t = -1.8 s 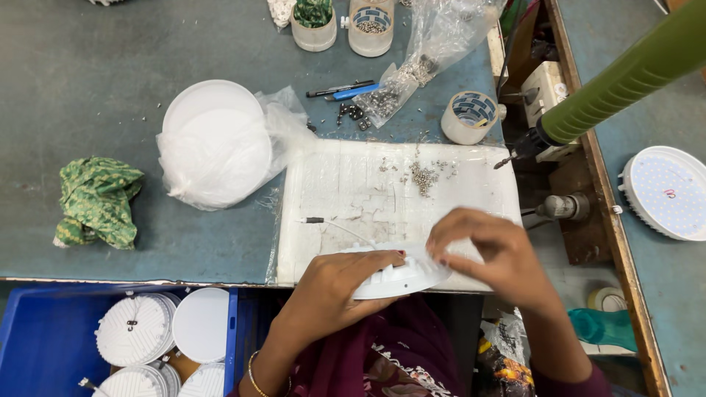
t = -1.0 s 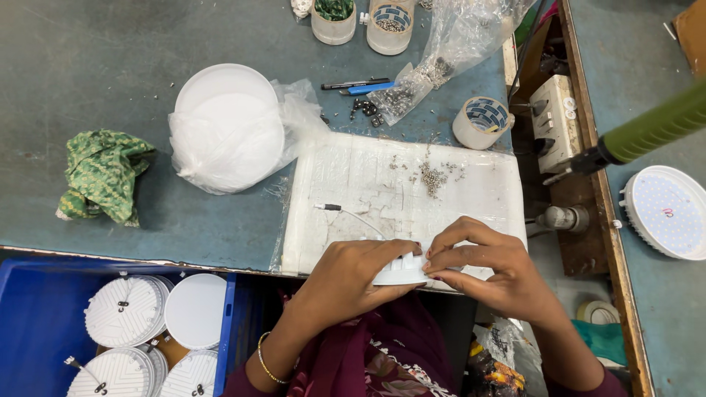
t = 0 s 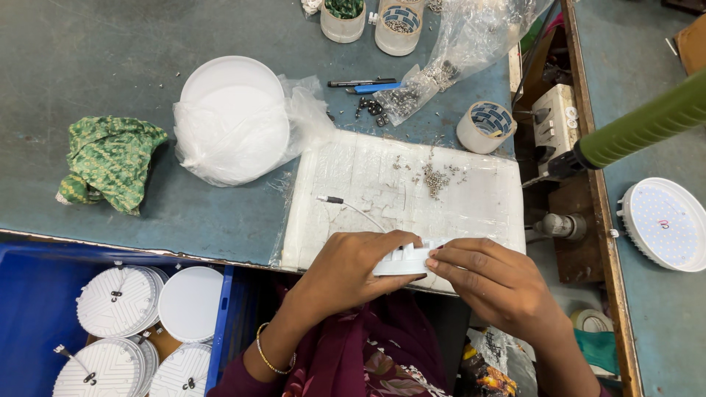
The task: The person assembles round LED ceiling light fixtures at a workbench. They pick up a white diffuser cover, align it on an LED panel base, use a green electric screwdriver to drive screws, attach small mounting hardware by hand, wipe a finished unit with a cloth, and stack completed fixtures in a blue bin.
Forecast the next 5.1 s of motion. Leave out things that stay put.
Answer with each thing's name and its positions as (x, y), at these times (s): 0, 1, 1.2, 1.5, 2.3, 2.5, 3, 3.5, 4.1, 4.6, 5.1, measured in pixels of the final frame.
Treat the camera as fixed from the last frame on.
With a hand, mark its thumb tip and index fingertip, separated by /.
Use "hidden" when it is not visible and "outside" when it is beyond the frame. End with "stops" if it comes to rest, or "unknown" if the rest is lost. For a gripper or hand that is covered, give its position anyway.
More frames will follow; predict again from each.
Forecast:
round white LED light fixture: (404, 260) (411, 262) (408, 261) (405, 261) (398, 260) (398, 256) (397, 262) (363, 205) (405, 246) (404, 245) (388, 238)
green electric screwdriver: (651, 124) (653, 200) (637, 268) (606, 249) (593, 249) (591, 251) (613, 228) (703, 51) stops
left hand: (418, 278)/(416, 245) (415, 279)/(416, 250) (414, 277)/(415, 248) (413, 279)/(413, 246) (411, 276)/(408, 243) (411, 271)/(409, 240) (412, 276)/(408, 247) (305, 198)/(315, 177) (366, 239)/(373, 193) (370, 242)/(383, 213) (343, 237)/(350, 210)
right hand: (443, 279)/(431, 257) (620, 173)/(643, 159) (591, 244)/(614, 224) (545, 236)/(575, 210) (543, 224)/(566, 206) (542, 224)/(561, 204) (540, 217)/(577, 199) (450, 210)/(500, 168) (446, 264)/(450, 231) (440, 271)/(444, 224) (424, 266)/(426, 245)

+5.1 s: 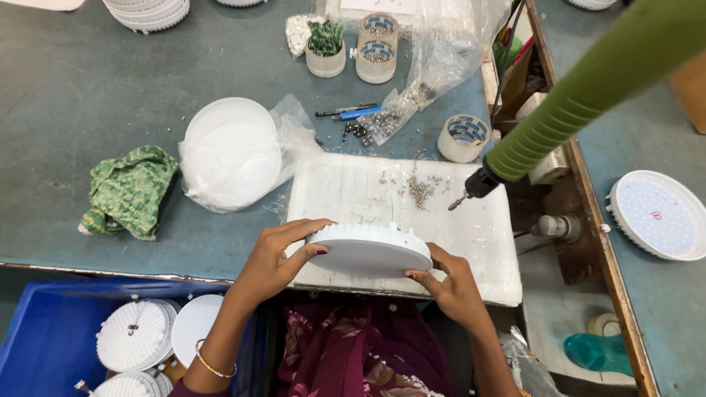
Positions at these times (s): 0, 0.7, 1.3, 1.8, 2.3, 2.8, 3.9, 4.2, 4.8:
round white LED light fixture: (368, 249) (390, 263) (382, 274) (386, 275) (394, 275) (397, 267) stops
green electric screwdriver: (590, 88) (590, 88) (590, 88) (590, 88) (590, 88) (590, 88) (477, 221) (456, 223) (412, 234)
left hand: (324, 249)/(330, 224) (387, 279)/(387, 252) (382, 298)/(382, 264) (393, 296)/(393, 257) (402, 291)/(399, 256) (403, 286)/(395, 256) (395, 287)/(395, 254) (397, 286)/(391, 254) (388, 286)/(395, 252)
right hand: (408, 275)/(409, 255) (425, 283)/(417, 246) (421, 209)/(423, 201) (408, 287)/(399, 280) (416, 280)/(418, 273) (505, 206)/(502, 198) (515, 205)/(524, 184) (522, 202)/(526, 185) (502, 219)/(517, 197)

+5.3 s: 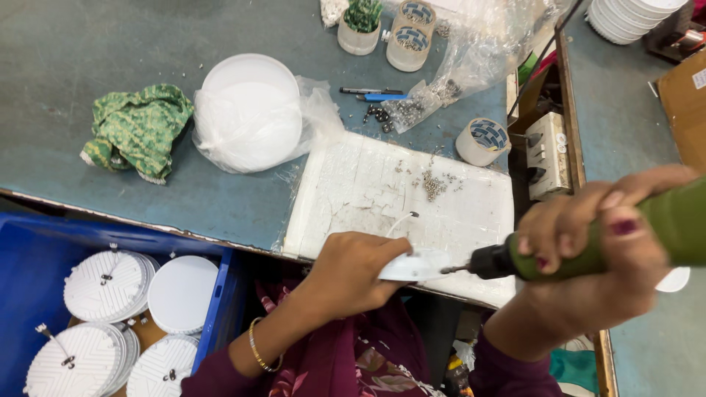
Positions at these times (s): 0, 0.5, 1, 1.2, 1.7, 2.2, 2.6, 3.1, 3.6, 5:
round white LED light fixture: (404, 268) (374, 242) (379, 238) (379, 229) (386, 225) (390, 218) stops
green electric screwdriver: (623, 235) (613, 184) (567, 112) stops
small black cable clip: hidden hidden hidden hidden hidden hidden hidden (389, 124) (407, 182) (394, 221)
left hand: (398, 278)/(408, 253) (379, 282)/(397, 266) (338, 279)/(363, 182) (349, 285)/(368, 190) (376, 278)/(351, 191) (373, 262)/(379, 193) (374, 259)/(396, 229) (377, 250)/(393, 235) (375, 250)/(391, 237) (389, 228)/(386, 223)
right hand: (627, 219)/(623, 202) (596, 216)/(602, 203) (412, 256)/(420, 233) (418, 239)/(414, 212) (403, 218)/(387, 204) (396, 242)/(397, 235) (418, 244)/(406, 233) (393, 127)/(387, 120) (415, 185)/(411, 177) (405, 232)/(399, 224)

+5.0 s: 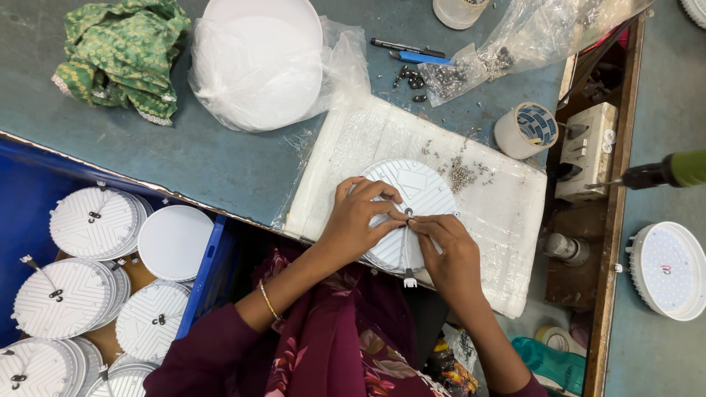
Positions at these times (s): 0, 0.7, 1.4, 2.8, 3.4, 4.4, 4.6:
green electric screwdriver: (688, 169) (688, 169) (564, 207) (565, 212) (572, 207) (558, 209) (548, 192)
right hand: (419, 234)/(414, 224) outside (502, 184)/(526, 181) (477, 185)/(504, 178) (492, 178)/(517, 173) (473, 182)/(499, 179) (463, 174)/(486, 168)

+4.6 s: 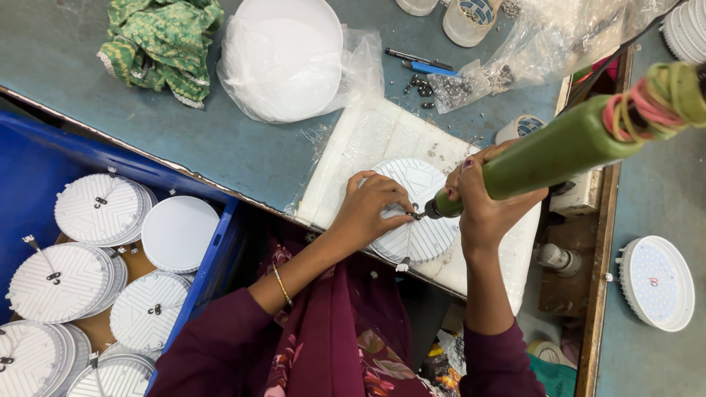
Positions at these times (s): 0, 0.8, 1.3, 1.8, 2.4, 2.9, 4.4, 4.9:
green electric screwdriver: (546, 158) (545, 174) (549, 180) (559, 160) (614, 181) (578, 178) (545, 169) (571, 175)
left hand: (410, 223)/(407, 213) (411, 221)/(405, 215) (411, 220)/(406, 213) (412, 223)/(415, 212) (415, 221)/(415, 215) (415, 221)/(416, 214) (379, 190)/(405, 174) (380, 188)/(405, 178)
right hand: (468, 159)/(489, 155) (460, 175)/(490, 167) (471, 177)/(500, 172) (484, 163)/(497, 165) (552, 171)/(562, 161) (505, 165)/(535, 157) (469, 166)/(500, 153) (506, 164)/(528, 161)

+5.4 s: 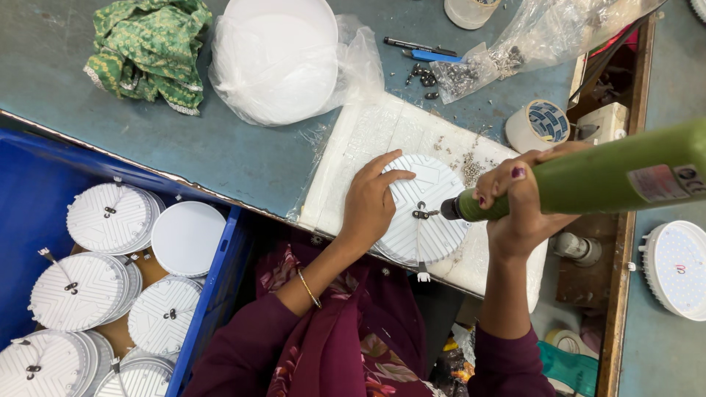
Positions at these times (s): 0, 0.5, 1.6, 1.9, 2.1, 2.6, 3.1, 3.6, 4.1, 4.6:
green electric screwdriver: (590, 180) (565, 178) (678, 236) (681, 252) (690, 265) (685, 265) (681, 243) (670, 237) (658, 235) (669, 241)
left hand: (385, 187)/(409, 179) (385, 187)/(409, 178) (425, 219)/(424, 214) (422, 207)/(428, 209) (425, 214)/(431, 215) (422, 225)/(414, 210) (407, 213)/(413, 205) (420, 221)/(420, 206) (414, 217)/(412, 210) (407, 223)/(409, 212)
right hand: (521, 169)/(542, 161) (493, 171)/(520, 163) (641, 216)/(650, 213) (631, 232)/(638, 227) (629, 246)/(637, 239) (608, 249)/(622, 240) (598, 233)/(615, 222) (591, 227)/(608, 215) (595, 221)/(601, 216) outside/(613, 212)

